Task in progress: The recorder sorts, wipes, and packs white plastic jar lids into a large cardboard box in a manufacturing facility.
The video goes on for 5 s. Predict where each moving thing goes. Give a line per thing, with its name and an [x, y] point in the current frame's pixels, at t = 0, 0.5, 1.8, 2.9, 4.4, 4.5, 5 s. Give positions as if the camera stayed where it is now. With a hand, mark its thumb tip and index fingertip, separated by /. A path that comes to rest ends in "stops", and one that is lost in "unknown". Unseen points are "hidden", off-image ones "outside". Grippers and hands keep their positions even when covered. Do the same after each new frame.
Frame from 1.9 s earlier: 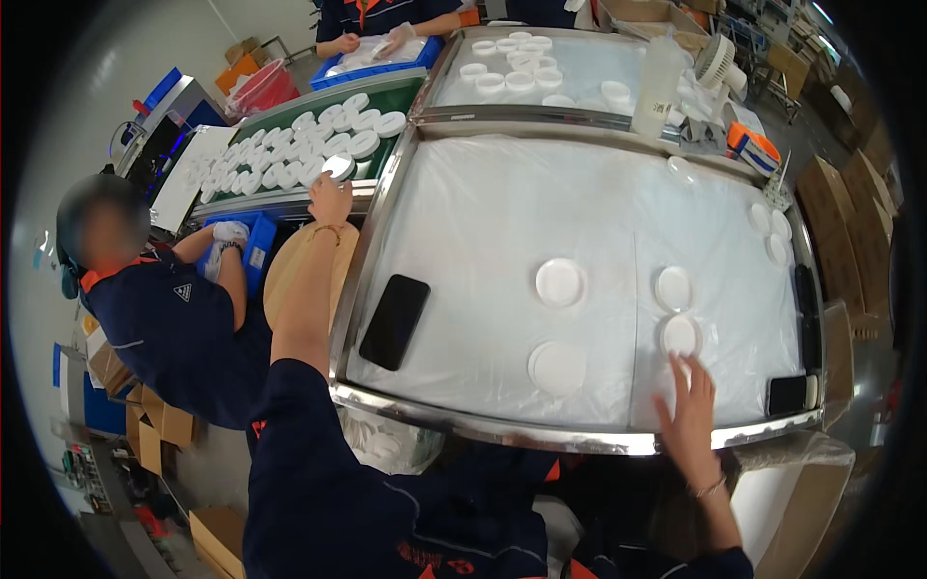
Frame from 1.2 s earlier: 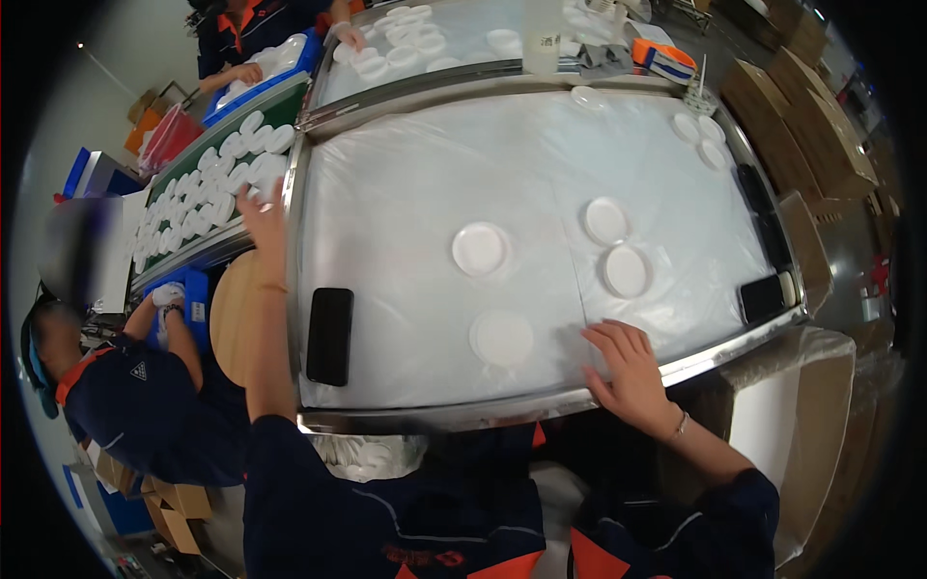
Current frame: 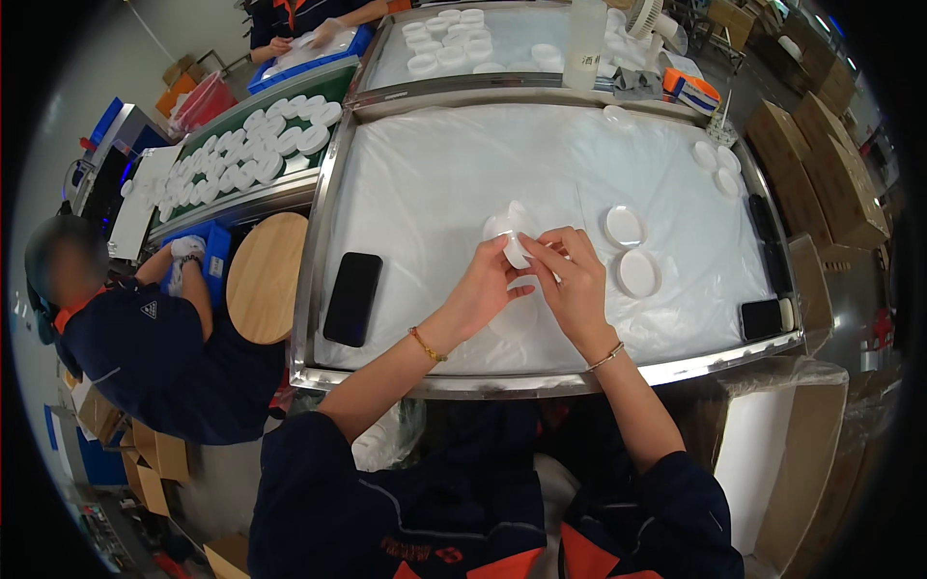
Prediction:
white plastic jar lid: [516, 249] [526, 246] [576, 235] [593, 227] stops
white plastic jar lid: hidden hidden [302, 139] [521, 271] hidden hidden hidden
thin white liner disc: [516, 223] [527, 246] [579, 229] [587, 234] hidden hidden hidden
thin white liner disc: hidden hidden [508, 313] [518, 243] hidden hidden hidden
left hand: [501, 234]/[535, 240] [504, 241]/[543, 258] [311, 148]/[291, 133] [508, 258]/[535, 264] [382, 444]/[366, 439] [384, 436]/[367, 432] [391, 434]/[364, 426]
right hand: [536, 261]/[526, 241] [535, 285]/[529, 252] [565, 267]/[561, 241] [535, 285]/[528, 260] [510, 257]/[496, 231] [523, 249]/[508, 229] [516, 247]/[511, 234]

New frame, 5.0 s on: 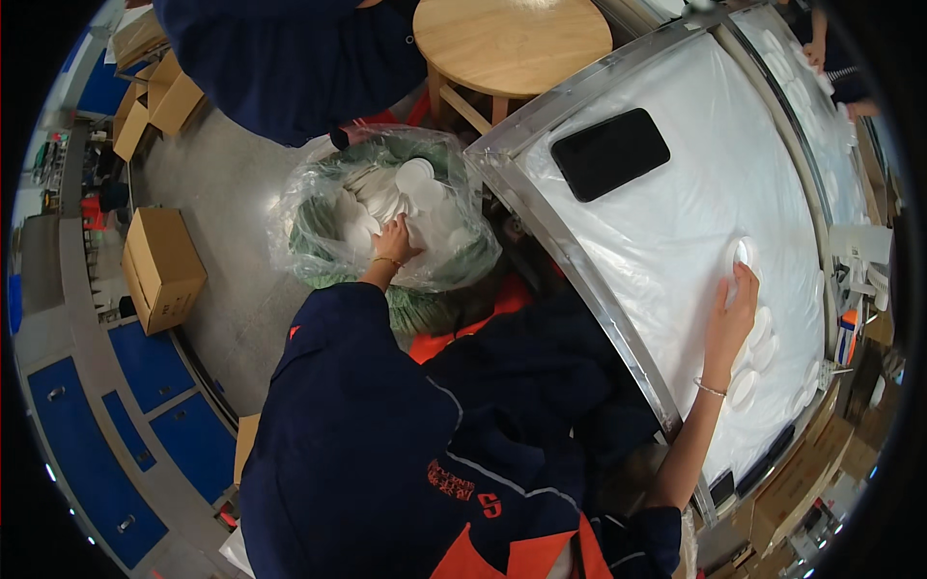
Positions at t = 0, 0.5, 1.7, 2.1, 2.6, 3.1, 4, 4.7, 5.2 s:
white plastic jar lid: [742, 256] [746, 256] [759, 293] [761, 293] [761, 293] [761, 293] [761, 293] [749, 281] [752, 289]
white plastic jar lid: hidden hidden hidden hidden [689, 8] [733, 17] [758, 266] stops
white plastic jar lid: hidden hidden hidden hidden hidden hidden outside [793, 240] [793, 240]
bunch of white liner discs: [385, 214] [392, 209] [694, 270] [681, 293] stops
left hand: [422, 250]/[405, 220] [419, 252]/[415, 230] [678, 228]/[665, 204] [639, 3]/outside [636, 4]/outside [667, 15]/outside outside [660, 4]/outside [673, 5]/outside
right hand: [730, 280]/[736, 268] [728, 283]/[736, 266] [743, 300]/[753, 293] [701, 283]/[733, 260] [708, 288]/[735, 266] [691, 295]/[713, 287] [752, 296]/[768, 294] [720, 292]/[734, 277] [733, 292]/[746, 286]

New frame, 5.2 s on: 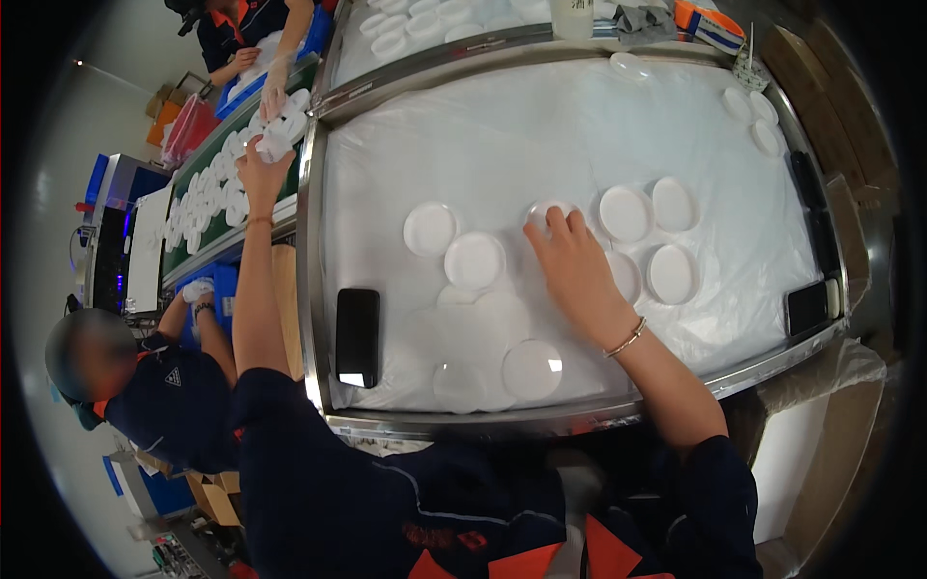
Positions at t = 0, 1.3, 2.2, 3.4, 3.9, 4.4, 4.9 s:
white plastic jar lid: [547, 221] [626, 225] stops
white plastic jar lid: [474, 261] [474, 261] [474, 261] [474, 261] [491, 239] [524, 197] [588, 181]
white plastic jar lid: [430, 229] [430, 229] [430, 229] [430, 229] [441, 208] [454, 201] [532, 208]
white plastic jar lid: [272, 145] [402, 251] stops
white plastic jar lid: hidden [247, 195] [446, 118] [391, 163] stops
left hand: [293, 161]/[260, 142] [265, 187]/[240, 203] [446, 145]/[419, 107] [460, 213]/[443, 210] [458, 218]/[455, 207] [470, 203]/[461, 187] [456, 318]/[446, 273]
right hand: [539, 251]/[536, 233] [504, 257]/[512, 247] [460, 257]/[466, 208] [495, 240]/[496, 215] [492, 258]/[486, 246] [515, 228]/[503, 205] [488, 272]/[488, 235]

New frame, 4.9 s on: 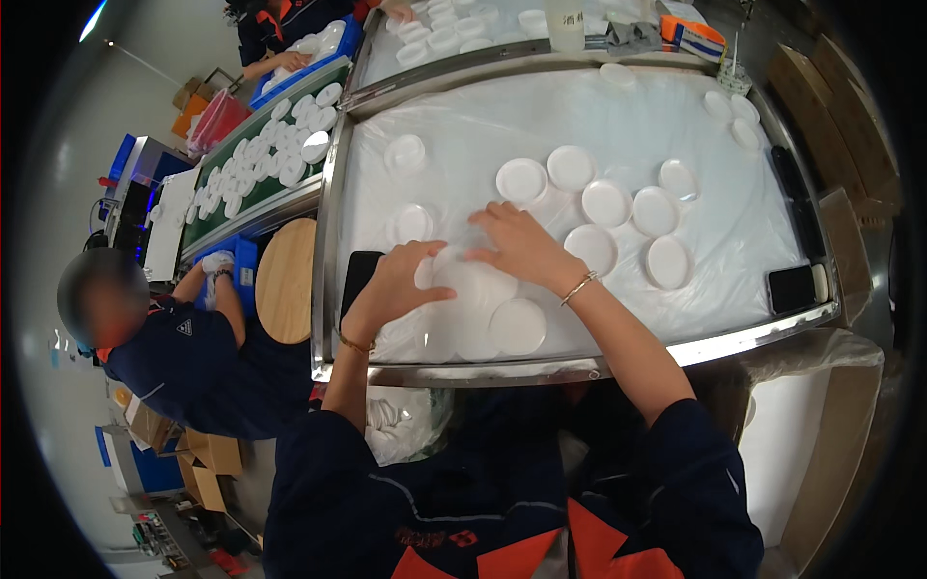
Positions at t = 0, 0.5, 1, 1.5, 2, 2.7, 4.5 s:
white plastic jar lid: [413, 226] [413, 226] [407, 222] [405, 217] [486, 190] [503, 195] [503, 195]
white plastic jar lid: [407, 155] [407, 155] [407, 155] [419, 143] [530, 143] stops
white plastic jar lid: hidden hidden hidden hidden hidden [285, 169] [395, 204]
left hand: [450, 283]/[446, 243] [392, 216]/[390, 216] [416, 239]/[412, 239] [439, 236]/[424, 214] [513, 211]/[504, 184] [311, 174]/[282, 172] [329, 148]/[312, 144]
right hand: [482, 245]/[485, 214] [478, 280]/[482, 261] [413, 149]/[415, 144] [424, 165]/[412, 155] [519, 166]/[526, 154] [436, 276]/[431, 238] [434, 290]/[432, 252]

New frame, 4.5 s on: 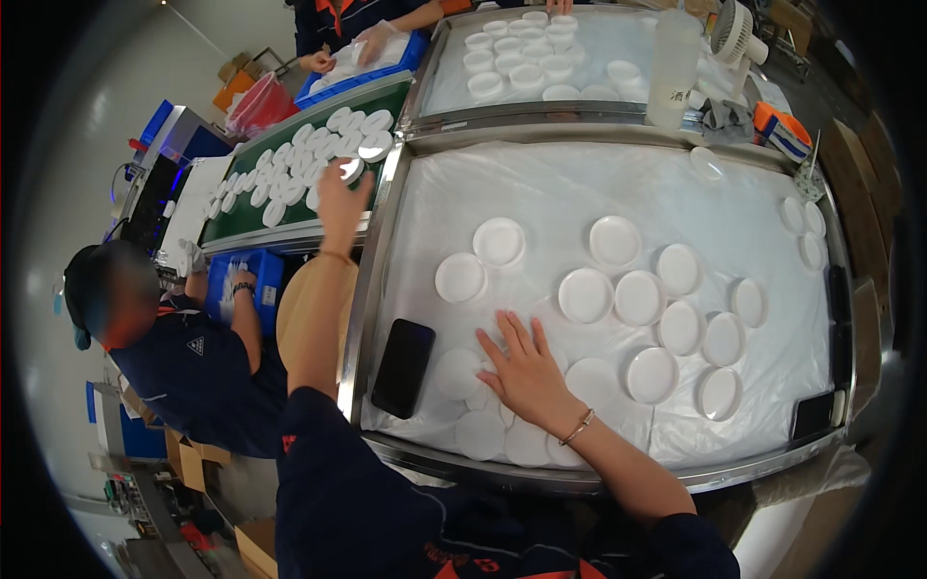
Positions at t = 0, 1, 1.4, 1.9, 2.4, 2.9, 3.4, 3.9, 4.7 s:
white plastic jar lid: [461, 278] [461, 278] [461, 278] [461, 278] [510, 270] stops
white plastic jar lid: [349, 169] [508, 193] stops
white plastic jar lid: hidden hidden [333, 168] [419, 239] [468, 235] [472, 243] stops
left hand: [380, 178]/[361, 169] [404, 183]/[382, 170] [362, 170]/[331, 165] [402, 217]/[394, 203] [517, 245]/[512, 219] [465, 364]/[463, 328] [491, 233]/[478, 238] [445, 221]/[436, 228] [507, 292]/[509, 285]

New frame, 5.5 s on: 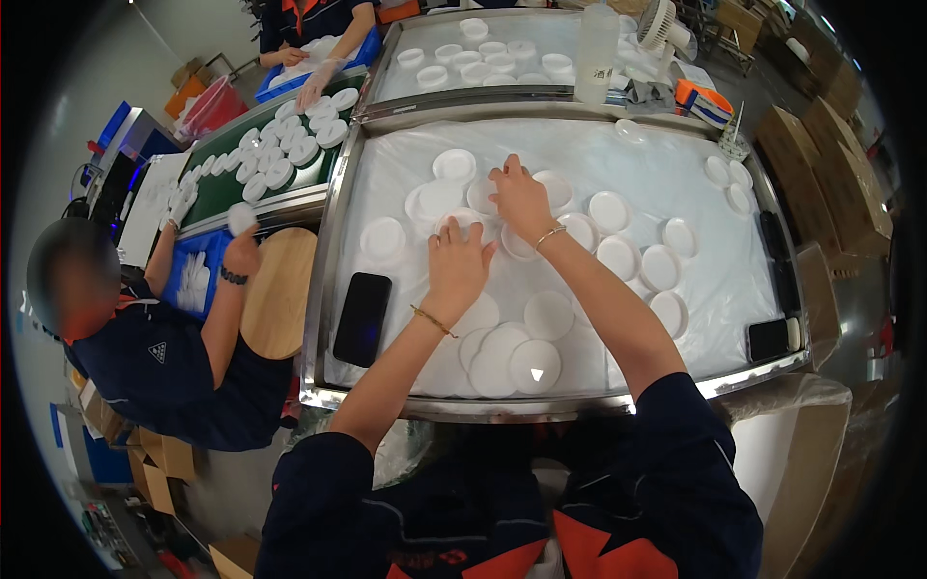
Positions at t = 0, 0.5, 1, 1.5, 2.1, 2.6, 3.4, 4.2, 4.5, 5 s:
white plastic jar lid: [487, 195] [488, 195] [507, 193] stops
white plastic jar lid: [455, 166] [455, 166] [455, 166] [455, 166] [455, 161] [466, 168] [477, 178] stops
left hand: [487, 244]/[474, 228] [463, 220]/[439, 199] [452, 213]/[438, 204] [451, 211]/[434, 203] [448, 228]/[433, 205] [450, 196]/[442, 204] [447, 203]/[440, 204] stops
right hand: [496, 195]/[497, 181] [486, 219]/[481, 201] [473, 324]/[478, 292] [475, 238]/[480, 234] [463, 178]/[453, 170] [469, 188]/[466, 184] [485, 202]/[476, 195] unknown

